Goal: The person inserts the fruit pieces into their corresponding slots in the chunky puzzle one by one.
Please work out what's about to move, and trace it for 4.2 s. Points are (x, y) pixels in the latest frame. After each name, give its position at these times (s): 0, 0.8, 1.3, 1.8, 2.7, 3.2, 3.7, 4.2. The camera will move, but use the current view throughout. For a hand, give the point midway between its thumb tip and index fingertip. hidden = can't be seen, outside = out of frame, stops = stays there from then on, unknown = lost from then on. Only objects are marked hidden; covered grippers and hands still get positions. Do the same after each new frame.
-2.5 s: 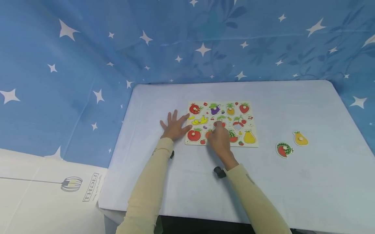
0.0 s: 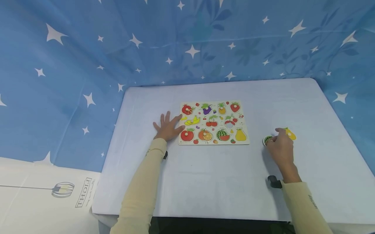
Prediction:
watermelon puzzle piece: (269, 141) (247, 134) (227, 133) (221, 134) stops
right hand: (279, 135) (252, 127) (231, 125) (223, 126) (222, 127) (239, 124) (268, 124) (293, 129)

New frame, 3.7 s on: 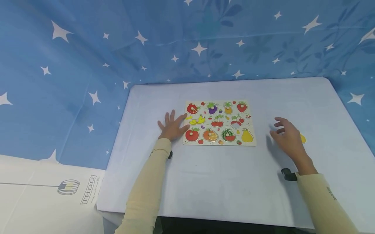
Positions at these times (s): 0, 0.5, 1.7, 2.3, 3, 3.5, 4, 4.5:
yellow pear puzzle piece: (302, 138) (302, 138) (296, 136) (280, 136) (261, 136) (249, 135) (246, 135) (245, 136)
right hand: (277, 125) (303, 131) (302, 133) (286, 132) (266, 131) (253, 130) (249, 131) (249, 131)

